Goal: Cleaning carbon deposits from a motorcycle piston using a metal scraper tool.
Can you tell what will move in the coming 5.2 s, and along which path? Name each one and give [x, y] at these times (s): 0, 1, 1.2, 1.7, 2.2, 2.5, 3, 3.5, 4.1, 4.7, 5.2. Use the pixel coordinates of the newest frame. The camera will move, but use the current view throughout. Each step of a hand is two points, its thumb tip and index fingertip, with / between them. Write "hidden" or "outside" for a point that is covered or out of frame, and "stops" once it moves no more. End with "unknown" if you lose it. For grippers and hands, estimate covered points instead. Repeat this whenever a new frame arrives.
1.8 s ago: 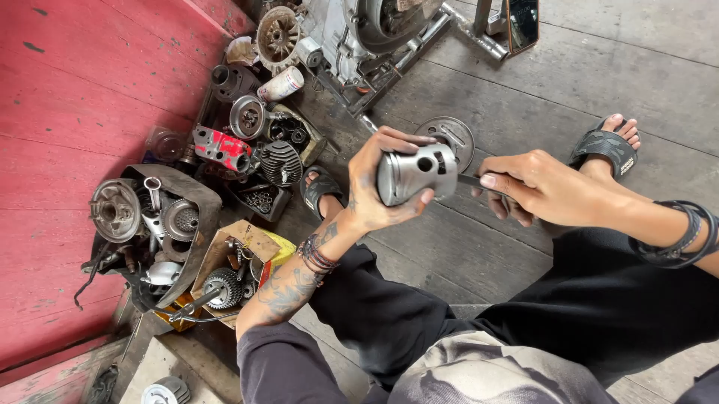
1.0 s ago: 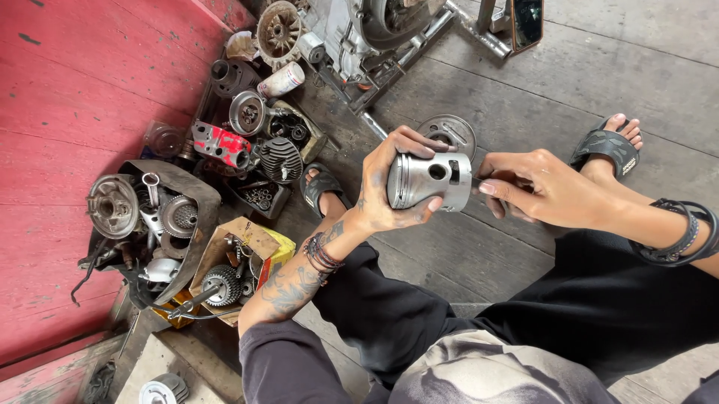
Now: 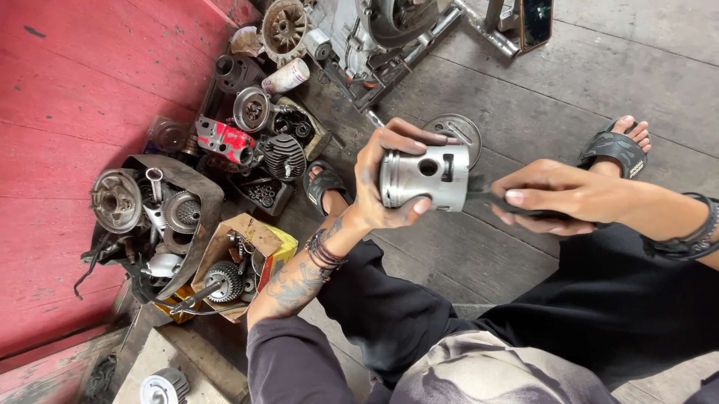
silver motorcycle piston: [425, 177] [413, 160] [426, 168] [437, 180] [451, 181] [445, 179] [414, 170] [423, 181] [436, 170] [438, 168] [442, 170]
black-handled wire brush: [519, 202] [506, 166] [508, 179] [501, 196] [505, 194] [497, 184] [504, 188] [506, 186] [511, 182] [512, 186] [518, 185]
left hand: [434, 198]/[422, 151] [388, 143]/[416, 126] [424, 163]/[431, 136] [434, 170]/[440, 152] [448, 165]/[452, 153] [442, 164]/[444, 151] [410, 160]/[419, 141] [415, 178]/[426, 149] [424, 155]/[436, 140] [418, 141]/[434, 144] [430, 147]/[433, 143]
right hand: [512, 200]/[520, 227] [547, 176]/[516, 163] [553, 187]/[507, 166] [539, 206]/[502, 180] [544, 210]/[496, 178] [521, 195]/[502, 172] [534, 202]/[504, 186] [531, 197]/[508, 180] [523, 198]/[503, 178] [558, 195]/[516, 175] [559, 193]/[518, 172]

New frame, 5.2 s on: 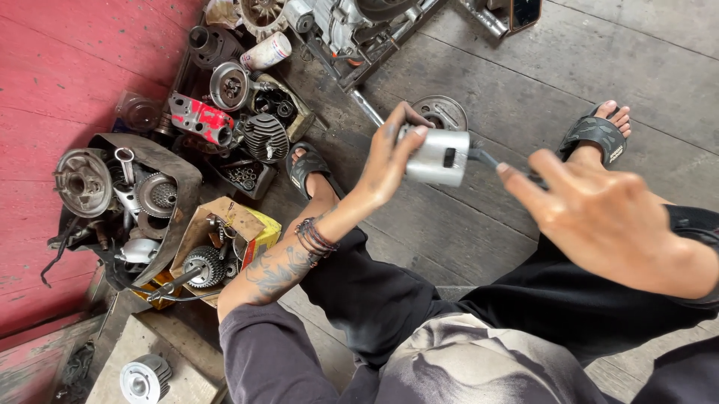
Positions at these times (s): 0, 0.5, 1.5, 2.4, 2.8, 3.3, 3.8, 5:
silver motorcycle piston: [434, 156] [446, 156] [431, 154] [423, 144] [428, 164] [429, 173] stops
black-handled wire brush: [510, 173] [510, 173] [503, 170] [499, 160] [482, 171] [496, 196] [480, 185] [485, 170]
left hand: [422, 131]/[426, 129] [435, 135]/[432, 131] [419, 135]/[423, 127] [431, 133]/[436, 112] [441, 155]/[435, 138] [441, 177]/[433, 148] [439, 175]/[428, 153] [445, 184]/[434, 153]
right hand: [550, 181]/[510, 159] [548, 185]/[510, 158] [541, 179]/[506, 153] [513, 170]/[512, 155] [481, 186]/[480, 169] [503, 192]/[498, 208] [475, 196]/[469, 184] [487, 177]/[497, 168]

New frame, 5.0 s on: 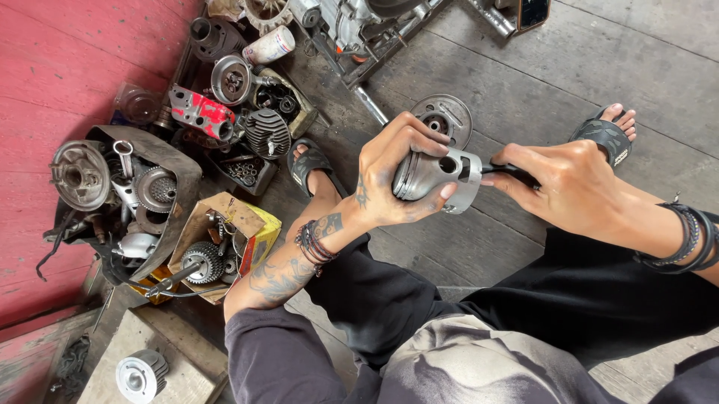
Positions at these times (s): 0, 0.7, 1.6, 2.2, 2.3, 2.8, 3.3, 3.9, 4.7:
silver motorcycle piston: [438, 177] [434, 176] [434, 169] [431, 163] [421, 160] [417, 157] [433, 164] [425, 159] [446, 162]
black-handled wire brush: [492, 169] [488, 176] [492, 169] [501, 168] [513, 166] [517, 160] [500, 166] [506, 162] [501, 156]
left hand: [453, 184]/[443, 152] [445, 176]/[434, 149] [447, 169]/[431, 143] [443, 165]/[428, 134] [431, 161]/[416, 130] [426, 157]/[411, 126] [448, 167]/[430, 135] [438, 161]/[420, 131] [462, 168]/[444, 136]
right hand: [494, 176]/[506, 167] [493, 185]/[503, 179] [486, 184]/[493, 174] [496, 180]/[504, 175] [509, 175]/[523, 175] [512, 171]/[524, 165] [497, 178]/[509, 171] [503, 174]/[512, 168] [499, 169]/[510, 165]

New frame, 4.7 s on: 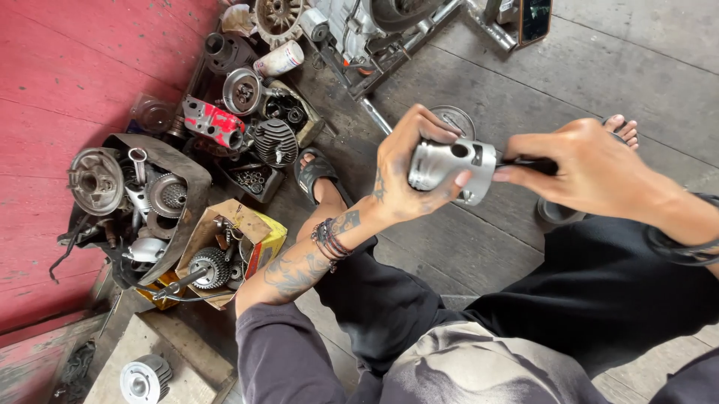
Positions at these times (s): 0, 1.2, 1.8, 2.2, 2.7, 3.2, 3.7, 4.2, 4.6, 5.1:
silver motorcycle piston: [452, 168] [399, 143] [409, 146] [421, 167] [405, 147] [424, 165] [418, 119] [417, 130] [444, 144] [445, 150]
black-handled wire brush: [506, 164] [556, 98] [498, 188] [504, 190] [508, 166] [494, 173] [577, 79] [531, 155] [520, 150] [517, 154]
left hand: [467, 174]/[450, 143] [377, 101]/[408, 111] [411, 137]/[423, 122] [428, 163]/[432, 143] [412, 140]/[408, 116] [435, 161]/[429, 141] [418, 143]/[410, 96] [392, 111]/[437, 71] [412, 103]/[468, 90] [415, 110]/[470, 104]
right hand: [503, 176]/[515, 172] [572, 121]/[575, 87] [541, 189]/[517, 175] [521, 202]/[502, 190] [536, 170]/[520, 159] [501, 180]/[488, 167] [614, 109]/[577, 92] [533, 153]/[552, 145] [528, 158]/[556, 168] [532, 164]/[543, 167]

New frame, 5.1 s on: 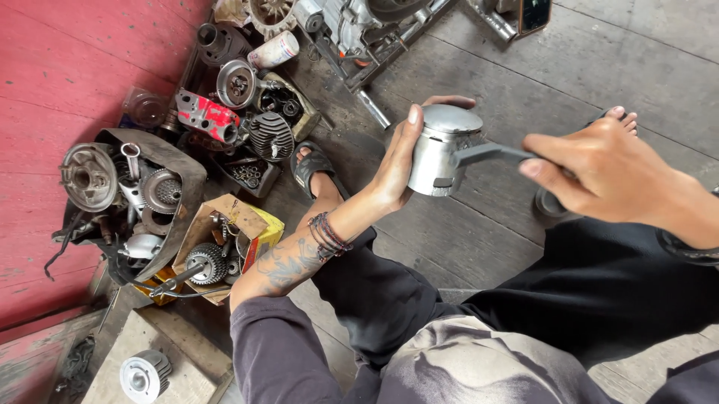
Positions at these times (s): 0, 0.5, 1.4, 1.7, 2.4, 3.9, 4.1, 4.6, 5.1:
silver motorcycle piston: [444, 149] [441, 146] [445, 145] [435, 149] [446, 148] [461, 124] [468, 125] [450, 126] [448, 130]
black-handled wire brush: [517, 153] [514, 151] [498, 176] [487, 185] [501, 155] [504, 154] [528, 120] [520, 117] [496, 162]
left hand: [413, 109]/[469, 102] [410, 108]/[465, 100] [444, 124]/[466, 118] [411, 97]/[464, 125] [431, 102]/[464, 117] [439, 86]/[488, 99] [445, 93]/[489, 102] [417, 81]/[478, 94] [437, 96]/[478, 98]
right hand: [532, 163]/[543, 166] [527, 161]/[534, 165] [518, 183]/[505, 177] [502, 188]/[488, 187] [510, 161]/[502, 153] [516, 165]/[517, 160] [535, 131]/[537, 140] [529, 122]/[538, 134] [506, 166]/[512, 168]

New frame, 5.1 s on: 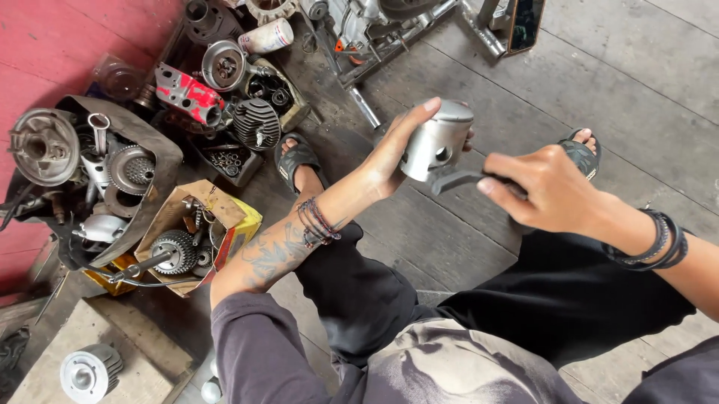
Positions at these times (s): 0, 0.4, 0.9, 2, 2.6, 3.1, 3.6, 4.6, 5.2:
silver motorcycle piston: [437, 140] [436, 148] [437, 153] [434, 150] [434, 154] [434, 155] [438, 157] [431, 153] [433, 153]
left hand: [433, 104]/[467, 112] [424, 101]/[462, 122] [428, 110]/[463, 123] [423, 103]/[460, 121] [422, 107]/[460, 126] [417, 103]/[459, 128] [416, 102]/[457, 130] [408, 98]/[461, 127] [412, 102]/[451, 122]
right hand: [487, 181]/[493, 183] [492, 171]/[499, 183] [487, 182]/[496, 188] [485, 185]/[496, 189] [486, 184]/[496, 188] [485, 193]/[494, 190] [489, 179]/[513, 193] [485, 180]/[499, 192] [494, 173]/[507, 184]

